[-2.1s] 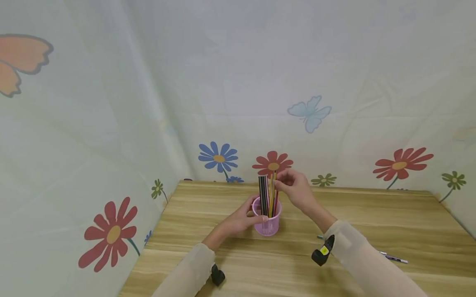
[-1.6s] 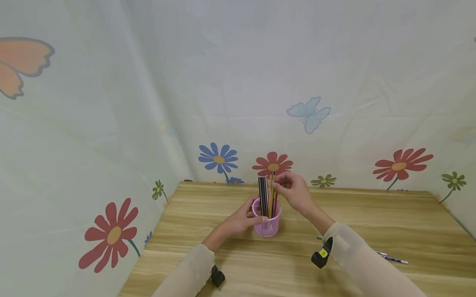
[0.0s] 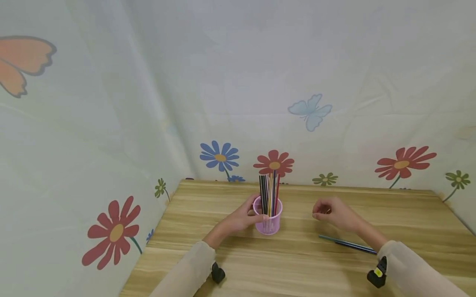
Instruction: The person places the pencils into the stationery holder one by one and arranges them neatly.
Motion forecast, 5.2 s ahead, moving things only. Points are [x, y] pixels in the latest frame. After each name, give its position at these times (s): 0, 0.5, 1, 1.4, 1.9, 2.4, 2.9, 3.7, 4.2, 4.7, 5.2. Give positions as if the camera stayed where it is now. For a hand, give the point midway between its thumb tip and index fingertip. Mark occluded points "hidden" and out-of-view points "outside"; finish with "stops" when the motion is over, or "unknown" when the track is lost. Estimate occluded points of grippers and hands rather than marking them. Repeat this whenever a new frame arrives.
teal pencil: [345, 243] [345, 243] [344, 243] [345, 243] [344, 243] [342, 242] [343, 241] [333, 219] [310, 199] [287, 185] [273, 184]
right hand: [307, 213] [313, 230] [315, 233] [315, 233] [315, 234] [315, 233] [315, 230] [307, 201] [294, 181] [279, 161] [270, 160]

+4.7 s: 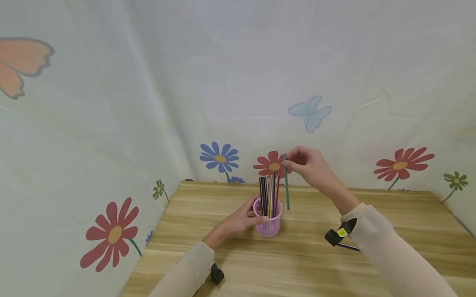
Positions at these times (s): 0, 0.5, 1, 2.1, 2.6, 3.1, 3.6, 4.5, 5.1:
teal pencil: [287, 186] [273, 185] [265, 198] [261, 202] stops
dark blue pencil: [371, 252] [371, 252] [371, 252] [371, 252] [371, 252] [371, 252] [371, 252] [371, 252] [358, 238]
right hand: [279, 162] [270, 161] [263, 177] [260, 187] [287, 198] [315, 216] [332, 236] [341, 247] [330, 222]

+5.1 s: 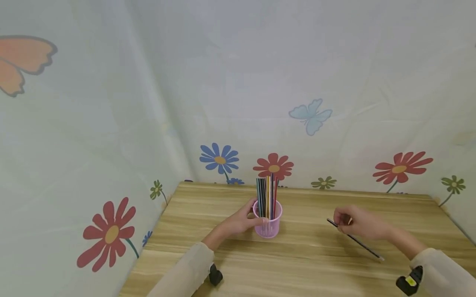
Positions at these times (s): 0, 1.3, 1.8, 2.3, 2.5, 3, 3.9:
dark blue pencil: [356, 240] [282, 184] [278, 194] [277, 199] stops
right hand: [329, 224] [280, 167] [276, 176] [274, 183] [274, 183] [273, 184] [282, 203]

